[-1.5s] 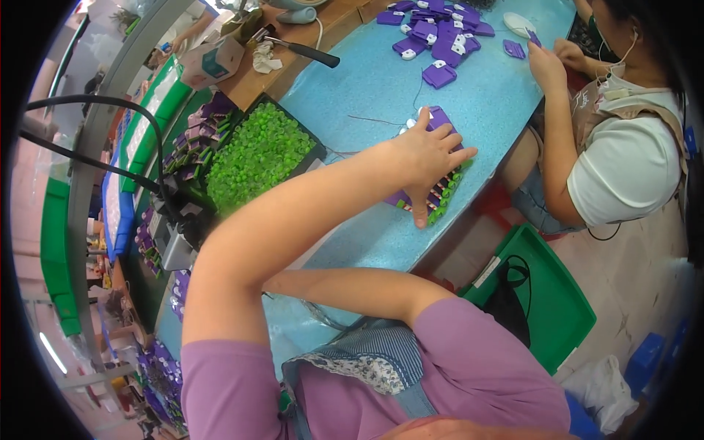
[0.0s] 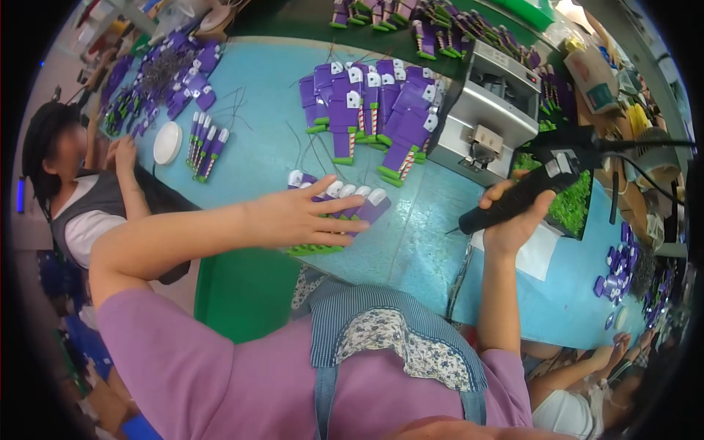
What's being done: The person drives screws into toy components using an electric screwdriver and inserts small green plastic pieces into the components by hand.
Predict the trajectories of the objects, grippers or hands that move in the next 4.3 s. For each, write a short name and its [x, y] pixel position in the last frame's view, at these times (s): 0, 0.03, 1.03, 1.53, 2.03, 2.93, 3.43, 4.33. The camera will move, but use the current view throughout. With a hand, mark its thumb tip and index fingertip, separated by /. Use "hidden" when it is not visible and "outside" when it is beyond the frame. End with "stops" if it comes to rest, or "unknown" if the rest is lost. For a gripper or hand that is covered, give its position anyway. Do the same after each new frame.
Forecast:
black electric screwdriver: [526, 192] [525, 192] [571, 168] [552, 176] [545, 171] [543, 155] [530, 167] [520, 171]
bunch of four purple toy legs: [354, 213] [353, 214] [412, 240] [434, 235] [436, 234] [445, 231] [445, 238] [444, 242]
left hand: [314, 239]/[346, 241] [310, 239]/[344, 242] [412, 256]/[405, 226] [445, 240]/[444, 211] [448, 236]/[446, 205] [457, 233]/[453, 203] [459, 242]/[454, 214] [458, 246]/[454, 216]
right hand: [555, 195]/[516, 171] [556, 197]/[516, 172] [620, 225]/[575, 118] [616, 226]/[550, 127] [606, 216]/[544, 127] [613, 193]/[542, 107] [589, 203]/[520, 130] [579, 203]/[508, 134]

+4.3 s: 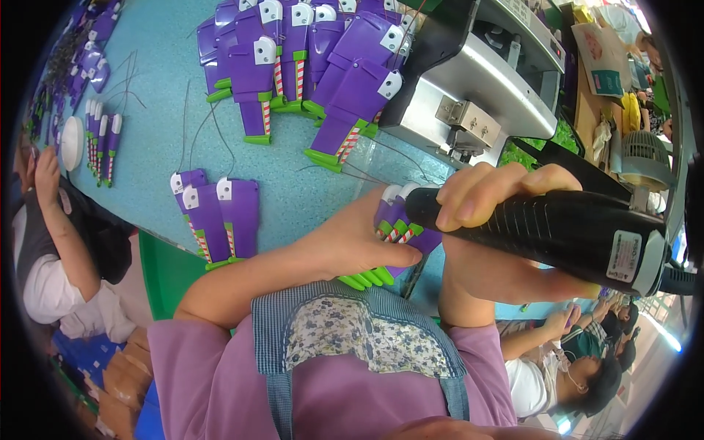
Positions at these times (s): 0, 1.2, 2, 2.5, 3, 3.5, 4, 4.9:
black electric screwdriver: [539, 229] [585, 238] [586, 211] [571, 218] [569, 217] [582, 209] [592, 170] [555, 242]
bunch of four purple toy legs: [400, 231] [385, 211] [386, 207] [388, 210] [384, 203] [383, 199] [380, 197] [379, 211]
left hand: [419, 260]/[415, 206] [412, 241]/[391, 202] [411, 236]/[394, 198] [412, 238]/[397, 202] [409, 231]/[399, 202] [410, 228]/[400, 200] [408, 225]/[401, 198] [403, 245]/[395, 208]
right hand: [595, 302]/[540, 164] [628, 337]/[627, 173] [633, 303]/[615, 147] [612, 311]/[572, 158] [614, 304]/[576, 157] [639, 301]/[612, 135] [654, 271]/[630, 119] [596, 325]/[550, 173]

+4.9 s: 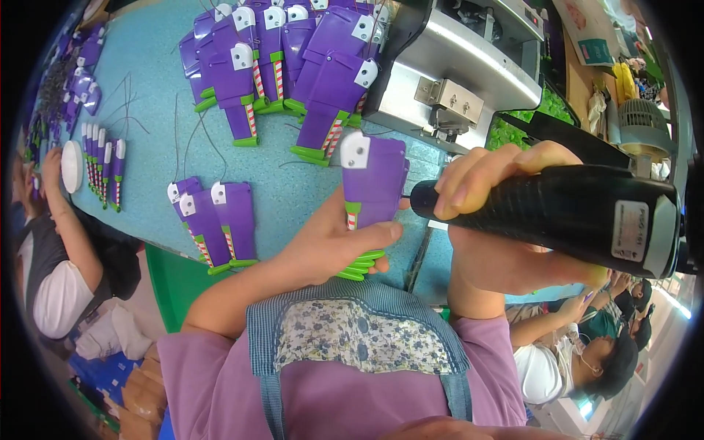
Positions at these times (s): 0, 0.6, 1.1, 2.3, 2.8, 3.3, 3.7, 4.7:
black electric screwdriver: [547, 212] [530, 193] [518, 195] [508, 186] [507, 188] [597, 193] [580, 213] [566, 199]
bunch of four purple toy legs: [371, 201] [315, 164] outside hidden hidden hidden hidden hidden
bunch of three purple toy legs: [215, 221] [215, 221] [215, 221] [221, 201] [225, 204] [333, 219] [382, 213] [391, 211]
left hand: [396, 233]/[388, 198] [279, 185]/[283, 91] outside [256, 214]/[209, 189] [245, 215]/[197, 187] [347, 243]/[335, 209] [401, 228]/[393, 191] [416, 226]/[406, 183]
right hand: [603, 299]/[532, 139] [576, 246]/[518, 146] [552, 247]/[500, 152] [540, 233]/[491, 134] [539, 236]/[491, 138] [640, 290]/[621, 114] [629, 308]/[596, 144] [625, 289]/[578, 125]

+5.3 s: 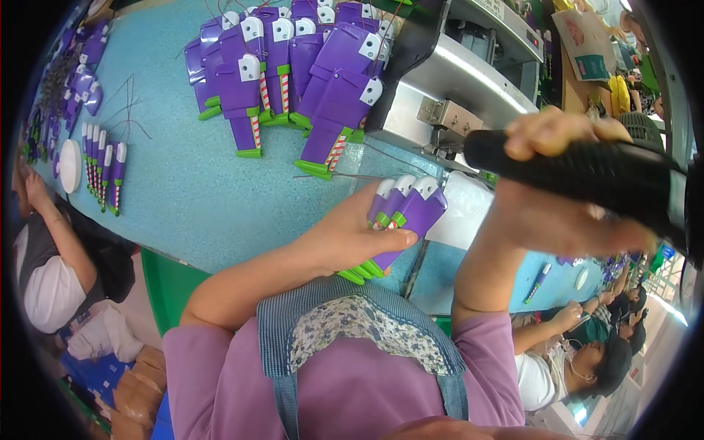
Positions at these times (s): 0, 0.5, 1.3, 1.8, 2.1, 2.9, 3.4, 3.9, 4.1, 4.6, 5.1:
black electric screwdriver: [583, 176] [528, 219] [561, 206] [570, 186] [557, 205] [569, 162] [545, 206] [542, 207] [556, 205] [558, 208] [562, 205]
bunch of three purple toy legs: [398, 222] [390, 229] [377, 216] [379, 214] [372, 210] [369, 206] [369, 205] [371, 205] [369, 200] [365, 202] [362, 200]
left hand: [417, 239]/[410, 197] [416, 248]/[408, 207] [399, 234]/[389, 196] [400, 234]/[392, 198] [397, 227]/[391, 190] [392, 221]/[393, 192] [394, 220]/[390, 194] [398, 221]/[391, 192] [393, 219]/[389, 190] stops
right hand: [639, 259]/[612, 115] [590, 289]/[529, 162] [611, 288]/[572, 145] [637, 279]/[601, 109] [621, 278]/[570, 137] [642, 235]/[584, 87] [605, 278]/[546, 145] [605, 274]/[536, 143] [624, 273]/[571, 135] [616, 292]/[577, 144] [623, 287]/[588, 130]

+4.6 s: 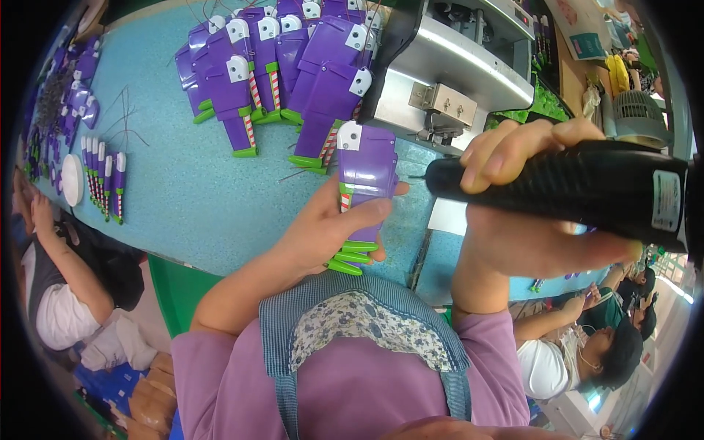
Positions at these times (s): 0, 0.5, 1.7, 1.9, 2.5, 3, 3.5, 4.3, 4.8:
black electric screwdriver: [561, 187] [566, 184] [559, 221] [520, 225] [512, 202] [597, 225] [651, 222] [582, 226] [549, 241]
bunch of three purple toy legs: [364, 192] [361, 190] [359, 193] [335, 193] [311, 204] [332, 206] [232, 138] outside hidden
bunch of three purple toy legs: hidden hidden [89, 171] [89, 171] [89, 171] [89, 171] [89, 171] [89, 171] [83, 155]
left hand: [392, 206]/[388, 176] [388, 207]/[385, 177] [385, 216]/[380, 183] [367, 209]/[363, 173] [339, 224]/[335, 184] [309, 228]/[316, 166] [261, 168]/[221, 104] outside [120, 172]/[105, 142]
right hand: [627, 275]/[576, 116] [634, 269]/[587, 103] [615, 302]/[576, 149] [561, 270]/[483, 183] [548, 262]/[495, 142] [641, 319]/[656, 165] unknown

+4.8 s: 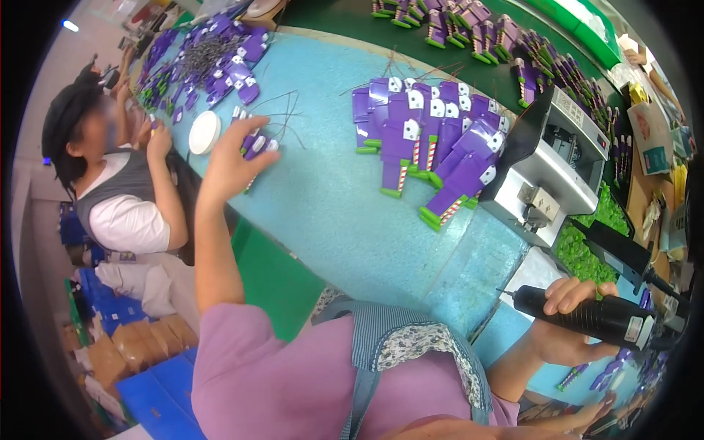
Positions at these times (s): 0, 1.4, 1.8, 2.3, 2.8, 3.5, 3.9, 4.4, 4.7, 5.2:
black electric screwdriver: [583, 313] [569, 320] [565, 317] [508, 297] [595, 287] [583, 293] [586, 277] [587, 293] [578, 295] [602, 264]
pair of purple toy legs: [251, 147] [356, 236] [354, 247] [418, 294] [420, 241] [466, 277] [467, 274] [469, 273] [469, 273] [475, 283]
single purple toy leg: [262, 156] [377, 250] stops
bunch of three purple toy legs: [240, 123] [307, 188] stops
left hand: [273, 156]/[268, 125] [372, 229]/[358, 186] [363, 269]/[359, 220] [432, 317]/[460, 278] [452, 247]/[448, 219] [490, 276]/[489, 255] [492, 270]/[490, 252] [489, 274]/[487, 250] [490, 273]/[488, 247] [495, 287]/[496, 261]
right hand: [619, 350]/[605, 279] [601, 357]/[583, 281] [596, 355]/[577, 277] [442, 322]/[492, 267] [596, 335]/[586, 229] [598, 369]/[590, 253] [610, 349]/[596, 234] [610, 370]/[598, 253] [598, 366]/[588, 252] [634, 339]/[616, 214]

